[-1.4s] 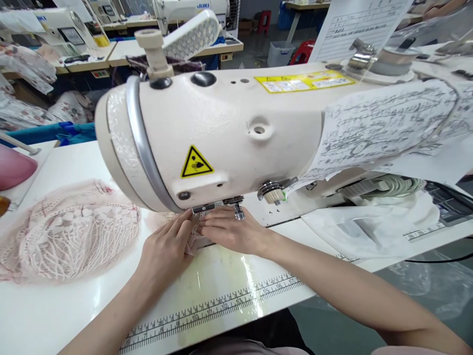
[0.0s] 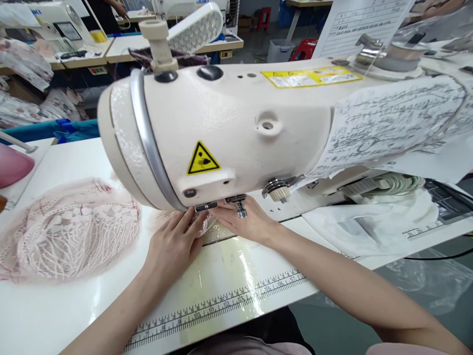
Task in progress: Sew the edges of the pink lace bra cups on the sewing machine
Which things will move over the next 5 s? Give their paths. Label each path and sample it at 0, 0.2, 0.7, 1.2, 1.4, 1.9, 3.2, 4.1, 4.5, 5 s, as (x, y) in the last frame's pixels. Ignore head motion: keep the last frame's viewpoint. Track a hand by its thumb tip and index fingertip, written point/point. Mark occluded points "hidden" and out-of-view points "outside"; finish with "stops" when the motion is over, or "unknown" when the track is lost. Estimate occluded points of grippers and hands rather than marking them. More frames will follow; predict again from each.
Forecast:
pink lace bra cup: (192, 223) (192, 222) (187, 221) (183, 222) stops
left hand: (200, 229)/(205, 212) (200, 228)/(206, 212) (193, 230)/(199, 222) (194, 231)/(200, 220) (193, 230)/(199, 220) (194, 231)/(199, 217) (200, 233)/(207, 223) (190, 230)/(197, 215) stops
right hand: (216, 210)/(215, 217) (214, 210)/(214, 214) (218, 213)/(209, 216) (204, 228)/(202, 232) (204, 231)/(201, 234) (211, 223)/(208, 229) (220, 211)/(215, 215) (204, 228)/(203, 229) (212, 221)/(205, 228) (207, 225)/(203, 231)

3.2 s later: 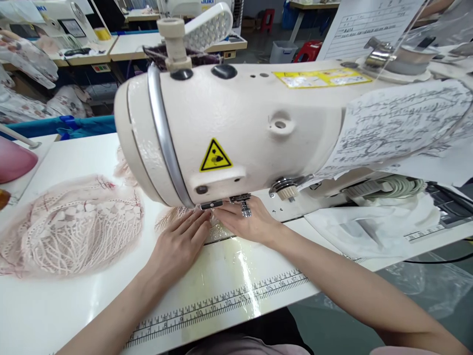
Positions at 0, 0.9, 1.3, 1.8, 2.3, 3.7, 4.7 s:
left hand: (203, 231)/(211, 222) (193, 228)/(201, 213) (198, 231)/(206, 213) (196, 229)/(204, 212) (200, 230)/(206, 211) (203, 229)/(209, 214) (198, 226)/(203, 208)
right hand: (224, 210)/(218, 214) (208, 226)/(207, 228) (216, 219)/(208, 226) (211, 224)/(206, 230) (215, 219)/(209, 225) (214, 222)/(209, 213) (211, 223)/(204, 206)

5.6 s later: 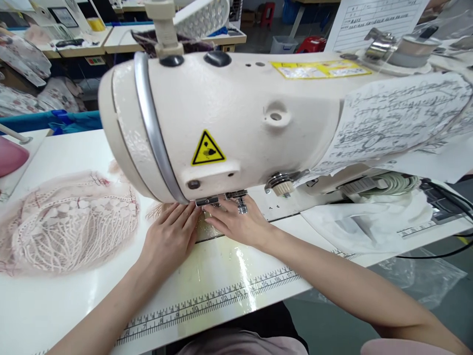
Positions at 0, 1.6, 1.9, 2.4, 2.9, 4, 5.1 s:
pink lace bra cup: (179, 211) (179, 200) stops
pink lace bra cup: (75, 225) (75, 225) (69, 226) (107, 240) (203, 272) stops
left hand: (196, 223)/(202, 206) (161, 174)/(172, 161) (125, 241)/(128, 226) (57, 252)/(85, 243) (203, 290)/(212, 281) (25, 194)/outside (122, 222)/(119, 204)
right hand: (208, 217)/(203, 203) (216, 205)/(220, 209) unknown

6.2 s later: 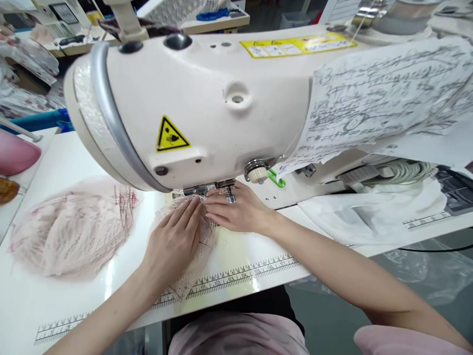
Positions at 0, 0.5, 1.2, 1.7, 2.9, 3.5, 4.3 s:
pink lace bra cup: (185, 242) (183, 233) (182, 233) (180, 228) (185, 221) (185, 221) (180, 220)
left hand: (201, 227)/(207, 204) (197, 216)/(202, 196) (196, 215)/(200, 195) (197, 214)/(201, 194) (175, 215)/(187, 220) (189, 219)/(203, 202) (180, 218)/(198, 202)
right hand: (208, 211)/(208, 211) (209, 202)/(204, 201) (208, 201)/(204, 201) (210, 202)/(205, 202) (207, 215)/(200, 213) (208, 215)/(202, 220) (197, 221)/(196, 226)

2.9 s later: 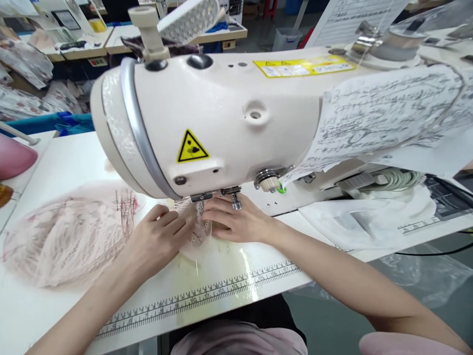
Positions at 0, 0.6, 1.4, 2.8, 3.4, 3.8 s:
left hand: (181, 221)/(191, 226) (193, 225)/(207, 208) (184, 224)/(202, 208) (183, 226)/(198, 202) (189, 222)/(200, 202) (185, 229)/(199, 209)
right hand: (212, 221)/(205, 219) (212, 221)/(206, 226) (201, 226)/(200, 232) (215, 207)/(211, 213) (219, 204)/(213, 208) (217, 206)/(205, 208)

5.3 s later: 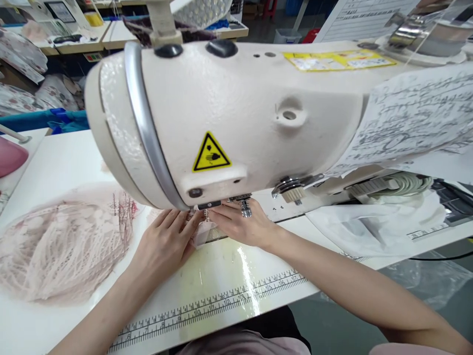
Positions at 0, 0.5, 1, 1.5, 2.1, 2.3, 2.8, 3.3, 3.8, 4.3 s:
pink lace bra cup: (191, 224) (191, 224) (186, 221) (180, 222) (179, 224) (183, 229) (184, 230) (181, 231) (186, 228) (188, 227)
left hand: (194, 231)/(202, 211) (194, 226)/(201, 208) (192, 228)/(204, 215) (186, 226)/(196, 215) (191, 240)/(191, 243) (199, 246)/(205, 220) (197, 242)/(208, 212) (192, 239)/(205, 212) (200, 239)/(205, 210) (202, 235)/(205, 209)
right hand: (222, 209)/(214, 212) (228, 207)/(210, 205) (222, 209)/(215, 208) (216, 214)/(209, 215) (206, 242)/(208, 248) (209, 244)/(207, 246) (201, 248)/(202, 248) (200, 250)/(202, 248) (204, 242)/(205, 243) (212, 229)/(211, 234)

